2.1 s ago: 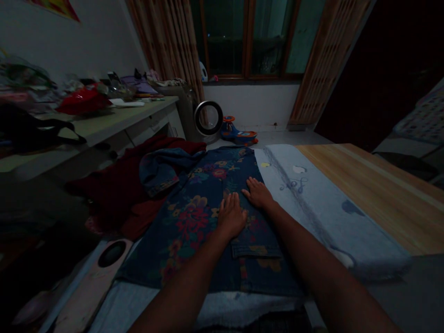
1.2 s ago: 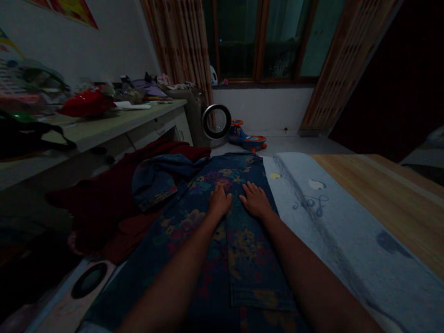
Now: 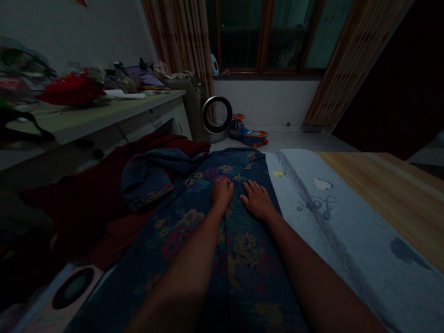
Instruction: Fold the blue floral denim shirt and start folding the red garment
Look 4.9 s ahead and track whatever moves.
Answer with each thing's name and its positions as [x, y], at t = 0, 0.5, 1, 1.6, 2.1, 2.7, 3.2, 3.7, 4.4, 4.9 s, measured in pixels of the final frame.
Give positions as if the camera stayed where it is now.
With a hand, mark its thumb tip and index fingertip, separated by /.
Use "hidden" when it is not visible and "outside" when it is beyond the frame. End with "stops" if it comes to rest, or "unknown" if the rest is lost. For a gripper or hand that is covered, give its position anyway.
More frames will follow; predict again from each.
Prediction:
left hand: [231, 184]/[231, 184] [231, 182]/[232, 178] [245, 192]/[244, 181] [245, 192]/[249, 183] [247, 196]/[249, 184] [244, 195]/[244, 181] [245, 193]/[246, 190] [248, 201]/[246, 187] [246, 199]/[243, 186] [246, 201]/[249, 192]
right hand: [241, 195]/[244, 183] [241, 196]/[244, 184] [250, 194]/[251, 183] [253, 194]/[250, 182] [253, 192]/[258, 182] [256, 192]/[249, 185] [254, 195]/[249, 186] [254, 195]/[253, 185] [252, 196]/[247, 187] [249, 195]/[247, 187]

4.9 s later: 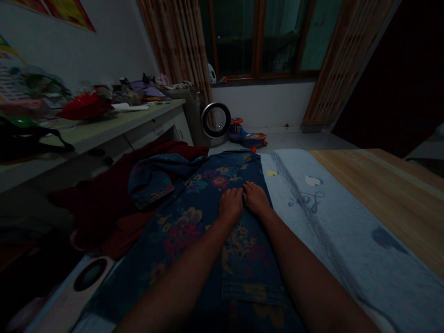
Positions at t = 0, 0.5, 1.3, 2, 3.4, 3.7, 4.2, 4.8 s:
left hand: [240, 198]/[243, 190] [250, 223]/[245, 205] [243, 216]/[238, 202] [243, 222]/[236, 203] [243, 221]/[242, 215] [244, 222]/[243, 217] [251, 235]/[244, 216] [241, 230]/[242, 215]
right hand: [244, 193]/[242, 186] [244, 193]/[245, 184] [249, 195]/[249, 186] [251, 202]/[253, 191] [254, 205]/[249, 196] [244, 211]/[241, 199] [247, 206]/[253, 193] [246, 218]/[242, 206]

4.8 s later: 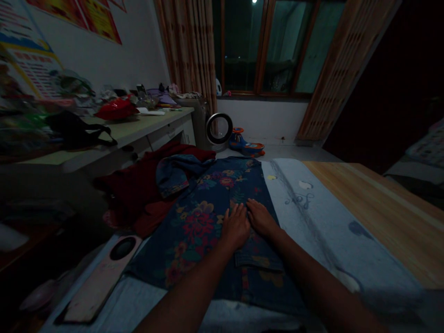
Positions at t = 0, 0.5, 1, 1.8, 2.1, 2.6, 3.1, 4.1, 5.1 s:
left hand: [247, 219]/[247, 208] [247, 220]/[247, 208] [248, 221]/[247, 216] [257, 237]/[247, 215] [248, 229]/[248, 215] [253, 235]/[248, 219] [251, 240]/[251, 224] [247, 240]/[248, 225] [233, 228]/[237, 221]
right hand: [251, 211]/[247, 202] [250, 209]/[255, 198] [253, 215]/[249, 204] [259, 211]/[262, 201] [261, 220]/[259, 209] [255, 226]/[258, 212] [260, 233]/[257, 219] [263, 232]/[265, 225] [237, 203]/[235, 196]

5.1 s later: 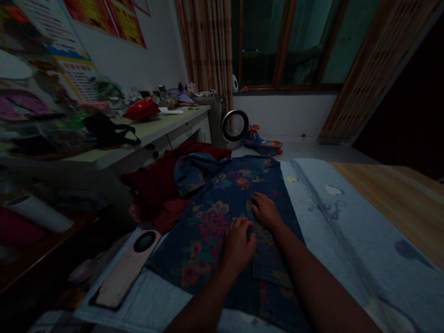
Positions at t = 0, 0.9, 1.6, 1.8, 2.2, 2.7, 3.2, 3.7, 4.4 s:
left hand: [250, 233]/[254, 225] [199, 200]/[193, 191] [196, 199]/[191, 190] [197, 198]/[191, 188] [200, 197]/[194, 187] [200, 197]/[193, 187] [200, 197]/[194, 187] [200, 197]/[194, 187] [202, 195]/[195, 183]

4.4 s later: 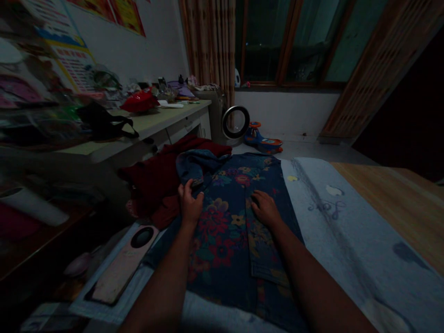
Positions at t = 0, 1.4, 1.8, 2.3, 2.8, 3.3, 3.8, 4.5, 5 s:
blue floral denim shirt: [235, 211] [238, 213] [237, 216] [248, 220] [252, 219] [253, 219] [257, 222] [261, 221] [259, 218]
left hand: [201, 192]/[195, 179] [202, 205]/[198, 194] [187, 220]/[186, 213] [210, 225]/[214, 219] [221, 237]/[224, 223] [225, 231]/[224, 225] [245, 227]/[245, 222] [258, 237]/[256, 229] [257, 259]/[255, 235]
right hand: [253, 203]/[250, 196] [281, 188]/[280, 183] [266, 194]/[265, 185] [306, 181]/[303, 179] [290, 198]/[293, 189] [278, 194]/[276, 190] [291, 178]/[286, 177] [299, 180]/[296, 178] [291, 203]/[297, 195]

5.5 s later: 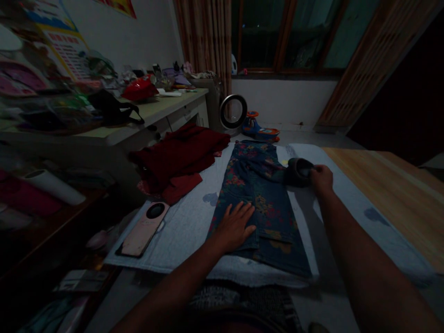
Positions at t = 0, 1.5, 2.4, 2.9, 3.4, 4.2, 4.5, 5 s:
left hand: [255, 227]/[255, 208] [235, 179]/[238, 172] [245, 172]/[241, 163] [246, 173]/[243, 164] [239, 169]/[241, 164] [242, 152]/[242, 149] [244, 147]/[242, 144] [242, 146]/[241, 144]
right hand: [310, 171]/[311, 167] [287, 175]/[283, 172] [284, 158]/[286, 152] [263, 164]/[262, 162] [242, 176]/[241, 169] [242, 177]/[244, 169] unknown

